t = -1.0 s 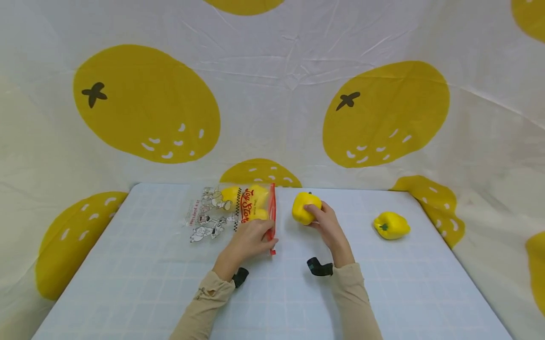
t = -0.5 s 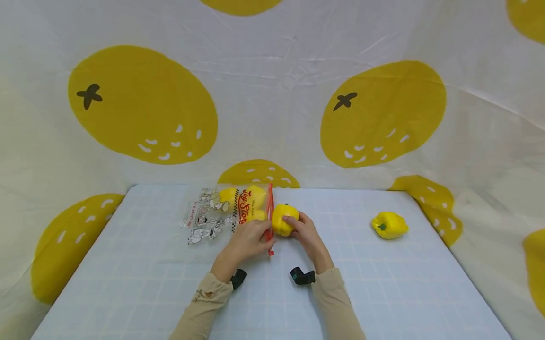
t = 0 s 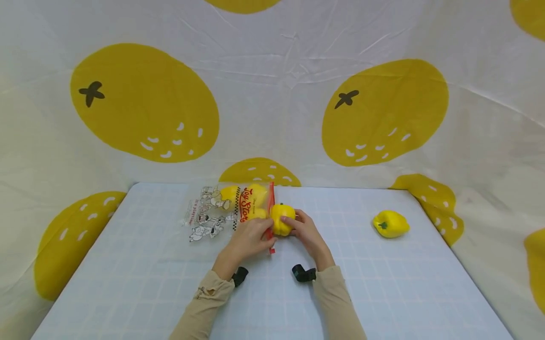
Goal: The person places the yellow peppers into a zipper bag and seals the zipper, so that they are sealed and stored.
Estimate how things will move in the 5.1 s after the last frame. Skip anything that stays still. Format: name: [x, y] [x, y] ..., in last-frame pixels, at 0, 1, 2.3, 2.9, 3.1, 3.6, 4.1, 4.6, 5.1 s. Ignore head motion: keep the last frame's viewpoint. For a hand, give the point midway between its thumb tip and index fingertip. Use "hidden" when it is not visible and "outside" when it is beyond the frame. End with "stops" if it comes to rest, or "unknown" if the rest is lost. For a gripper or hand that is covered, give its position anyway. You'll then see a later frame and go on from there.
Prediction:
yellow bell pepper: [282, 219] [268, 219] [260, 225] [262, 228] [260, 231] [259, 237] stops
right hand: [282, 215] [276, 218] [276, 228] [276, 230] [275, 231] [299, 219] [392, 196] [390, 221] [389, 225]

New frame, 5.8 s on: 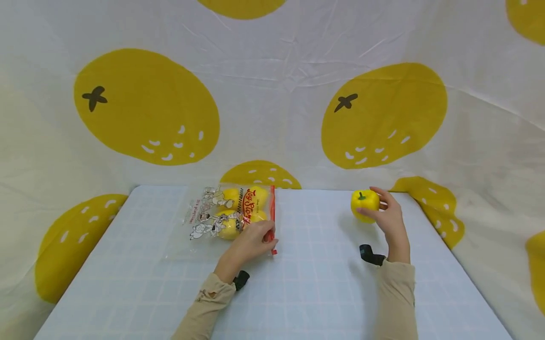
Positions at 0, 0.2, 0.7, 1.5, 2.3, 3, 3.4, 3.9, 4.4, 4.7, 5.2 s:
yellow bell pepper: [365, 205] [345, 198] [293, 210] [285, 222] [279, 224] [268, 224] [262, 221] [257, 221] [254, 220] [254, 221] [254, 225]
right hand: [367, 197] [349, 188] [297, 202] [288, 213] [285, 215] [281, 222] [282, 223] [277, 227] [274, 230] [275, 228] [283, 232]

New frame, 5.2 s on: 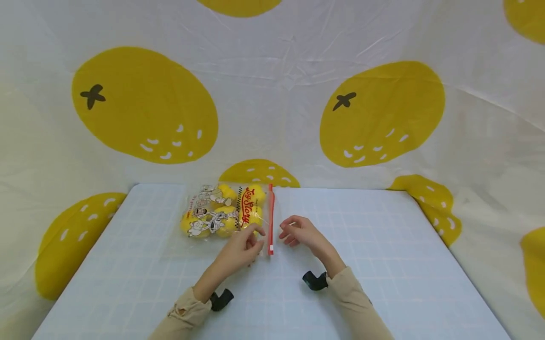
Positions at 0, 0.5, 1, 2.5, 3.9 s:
left hand: [264, 242] [264, 250] [272, 254] [268, 257] [267, 255]
right hand: [280, 229] [270, 247] [273, 247] [273, 247] [269, 235]

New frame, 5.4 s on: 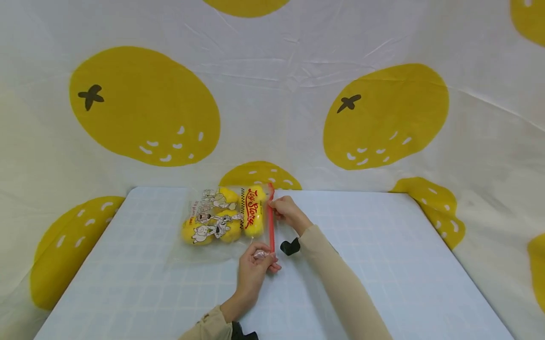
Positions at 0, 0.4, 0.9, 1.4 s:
right hand: [269, 207] [268, 199] [269, 187] [270, 190]

